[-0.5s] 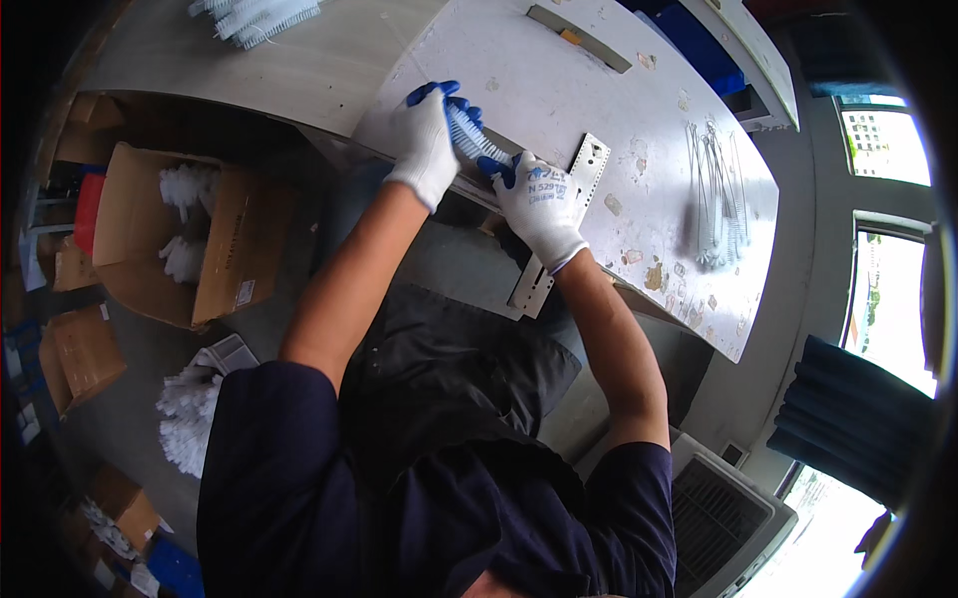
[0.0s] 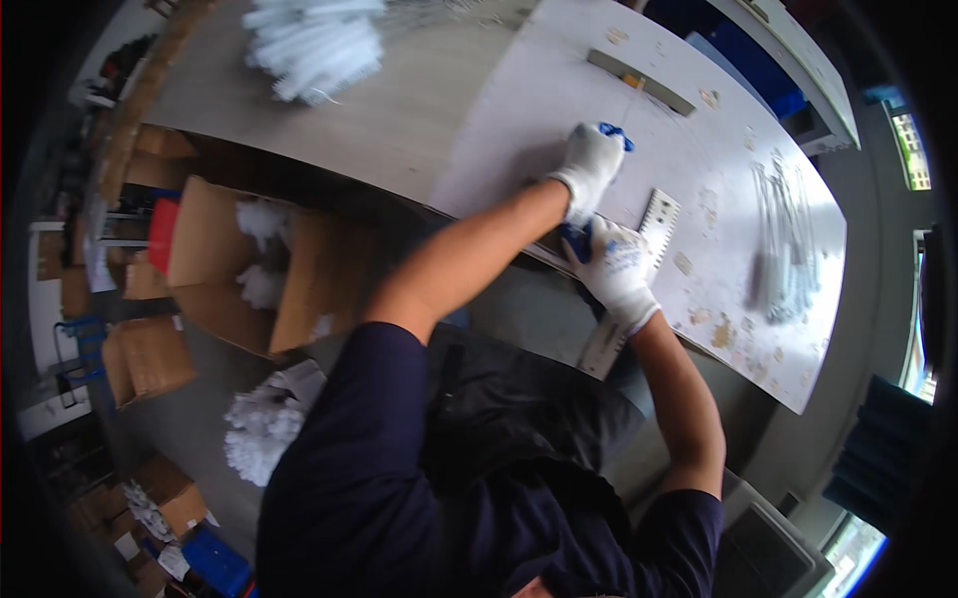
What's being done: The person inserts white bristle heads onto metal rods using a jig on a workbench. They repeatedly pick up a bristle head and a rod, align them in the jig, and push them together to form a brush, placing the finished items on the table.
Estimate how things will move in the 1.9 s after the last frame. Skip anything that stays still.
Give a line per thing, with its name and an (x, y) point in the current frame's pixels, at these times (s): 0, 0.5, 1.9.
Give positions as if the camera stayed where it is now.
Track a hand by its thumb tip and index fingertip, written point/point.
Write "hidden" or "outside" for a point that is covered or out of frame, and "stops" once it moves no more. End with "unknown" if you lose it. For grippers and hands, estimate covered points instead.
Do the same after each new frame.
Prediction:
white bristle brush with wire handle: (548, 186) (560, 179) (722, 209)
left hand: (617, 136)/(627, 146) (403, 69)/(398, 46) (468, 83)/(475, 81)
right hand: (564, 241)/(587, 235) (563, 234)/(586, 219) (710, 254)/(720, 253)

